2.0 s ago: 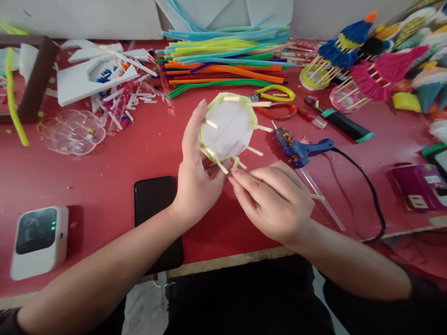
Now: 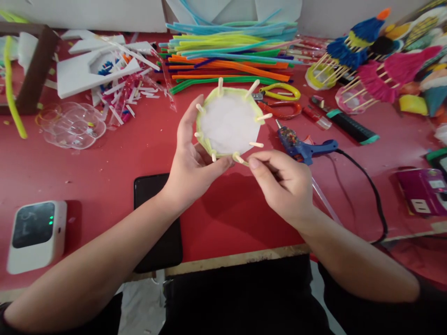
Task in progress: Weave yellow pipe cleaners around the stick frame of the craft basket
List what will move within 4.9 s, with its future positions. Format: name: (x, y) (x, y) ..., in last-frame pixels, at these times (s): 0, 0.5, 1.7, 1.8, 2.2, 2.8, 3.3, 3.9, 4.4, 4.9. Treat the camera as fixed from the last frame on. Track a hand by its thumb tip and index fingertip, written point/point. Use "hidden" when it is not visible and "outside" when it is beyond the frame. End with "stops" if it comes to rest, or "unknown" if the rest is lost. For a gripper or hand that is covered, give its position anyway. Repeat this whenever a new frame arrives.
white basket base with stick frame: (229, 123) (246, 125) (230, 128) (232, 128) (231, 128) (237, 124) (240, 123) (242, 121) (237, 124) (224, 118)
yellow pipe cleaner: (244, 163) (246, 164) (252, 170) (245, 162) (273, 166) (278, 162) (283, 161) (282, 159) (276, 166) (271, 164)
left hand: (242, 163)/(204, 98) (247, 173)/(220, 96) (243, 158)/(200, 103) (241, 159)/(200, 106) (238, 159)/(200, 107) (242, 159)/(206, 101) (238, 154)/(207, 104) (238, 157)/(207, 105) (246, 166)/(206, 99) (239, 157)/(189, 98)
right hand: (249, 163)/(242, 167) (248, 163)/(243, 168) (250, 167)/(242, 167) (252, 165)/(241, 167) (255, 161)/(249, 163) (257, 159)/(264, 142) (261, 153)/(264, 142) (261, 152)/(264, 142) (253, 162)/(253, 152) (252, 161)/(260, 132)

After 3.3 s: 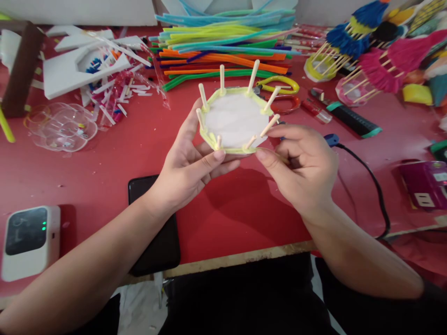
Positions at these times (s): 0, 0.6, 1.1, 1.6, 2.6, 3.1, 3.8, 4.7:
white basket base with stick frame: (235, 120) (236, 118) (231, 121) (218, 116) (212, 104) (204, 103) stops
yellow pipe cleaner: (279, 159) (279, 157) (273, 165) (268, 163) (273, 173) stops
blue hot glue gun: (328, 140) (328, 140) (328, 140) (328, 140) (341, 155) (298, 168) (280, 165) (280, 166)
left hand: (233, 154)/(200, 101) (233, 156)/(201, 102) (242, 166)/(198, 96) (234, 156)/(181, 95) (230, 152)/(166, 73) (226, 145)/(149, 75) (226, 147)/(159, 79) (225, 144)/(162, 77)
right hand: (257, 151)/(260, 139) (258, 150)/(261, 139) (249, 160)/(249, 151) (249, 159)/(256, 130) (292, 162)/(297, 146) (274, 170)/(275, 161) (270, 169)/(276, 168) (272, 166)/(278, 167)

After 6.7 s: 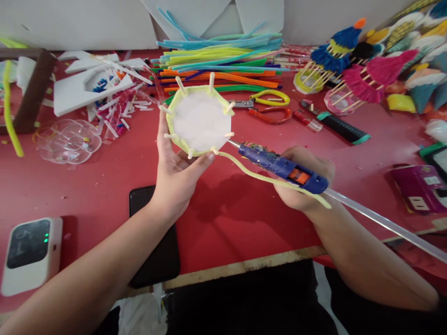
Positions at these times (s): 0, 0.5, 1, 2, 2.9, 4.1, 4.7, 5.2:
white basket base with stick frame: (199, 119) (193, 117) (190, 119) (215, 133) (222, 136) stops
yellow pipe cleaner: (269, 181) (269, 181) (269, 181) (244, 160) (257, 155) (260, 169) (253, 166) (251, 167)
blue hot glue gun: (283, 167) (261, 160) (259, 165) stops
left hand: (221, 158)/(169, 99) (208, 150)/(168, 105) (210, 152)/(158, 103) (225, 165)/(189, 111) (231, 169)/(195, 111) (232, 171)/(206, 119) (234, 174)/(208, 117) (238, 175)/(202, 115)
right hand: (269, 169)/(279, 174) (280, 169)/(265, 153) (294, 213)/(284, 228) (252, 158)/(246, 166) (251, 157)/(250, 161) (243, 164)/(242, 167) (239, 169)/(238, 173) (236, 170)/(236, 173)

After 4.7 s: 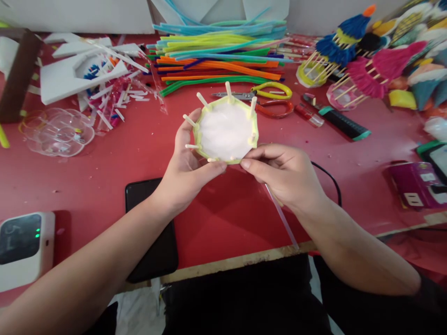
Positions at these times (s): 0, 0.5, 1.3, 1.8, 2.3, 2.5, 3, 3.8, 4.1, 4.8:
white basket base with stick frame: (226, 129) (225, 129) (222, 129) (213, 118) (217, 118) (220, 120) (218, 121) (214, 123) (214, 130) (214, 132)
yellow pipe cleaner: (253, 160) (251, 161) (251, 163) (257, 161) (240, 160) (234, 165) (253, 169) (229, 166) (227, 158) (227, 161)
left hand: (233, 168)/(207, 108) (238, 169)/(200, 106) (235, 167)/(200, 105) (232, 158)/(184, 86) (223, 159)/(188, 95) (220, 159)/(199, 106) (220, 160)/(210, 103) (234, 164)/(195, 106) (225, 163)/(197, 117) (225, 163)/(198, 119)
right hand: (238, 163)/(237, 167) (236, 164)/(236, 168) (234, 164)/(237, 170) (243, 162)/(243, 165) (239, 165)/(238, 168) (234, 172)/(233, 170) (242, 170)/(242, 176) (234, 179)/(225, 168) (235, 174)/(223, 164) (242, 169)/(227, 165)

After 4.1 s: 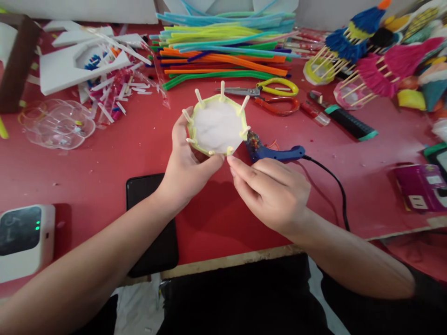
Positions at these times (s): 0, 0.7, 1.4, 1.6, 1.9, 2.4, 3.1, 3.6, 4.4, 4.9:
white basket base with stick frame: (217, 125) (218, 128) (223, 123) (225, 128) (225, 126) (226, 128) (228, 130) (228, 125) (238, 117) (241, 116)
yellow pipe cleaner: (230, 154) (230, 157) (241, 150) (241, 151) (243, 152) (240, 154) (244, 155) (269, 159) (269, 157) (255, 154)
left hand: (228, 160)/(200, 111) (228, 159)/(201, 114) (228, 157)/(204, 109) (222, 148)/(208, 113) (227, 147)/(207, 113) (227, 144)/(223, 138) (216, 145)/(221, 138) (213, 141)/(209, 128) (220, 143)/(214, 123) (229, 159)/(222, 122)
right hand: (238, 171)/(227, 160) (245, 166)/(230, 162) (251, 157)/(236, 158) (250, 157)/(235, 157) (253, 155)/(239, 157) (251, 160)/(238, 160) (253, 157)/(241, 158) (251, 154)/(247, 159) (250, 156)/(243, 158) (249, 156)/(241, 158)

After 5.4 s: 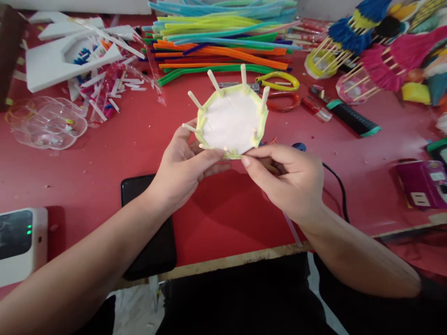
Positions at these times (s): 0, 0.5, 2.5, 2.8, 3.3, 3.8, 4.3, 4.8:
white basket base with stick frame: (232, 121) (225, 126) hidden (225, 127) (230, 127) (230, 129) (229, 126) (227, 123)
yellow pipe cleaner: (248, 156) (241, 161) (237, 160) (263, 171) (264, 171) (259, 174) (258, 173) (264, 166)
right hand: (244, 159)/(240, 162) (243, 161)/(233, 164) (244, 159)/(238, 160) (241, 164)/(231, 161) (244, 163)/(233, 161) (246, 164)/(231, 163) (245, 164)/(231, 165) (244, 159)/(243, 164)

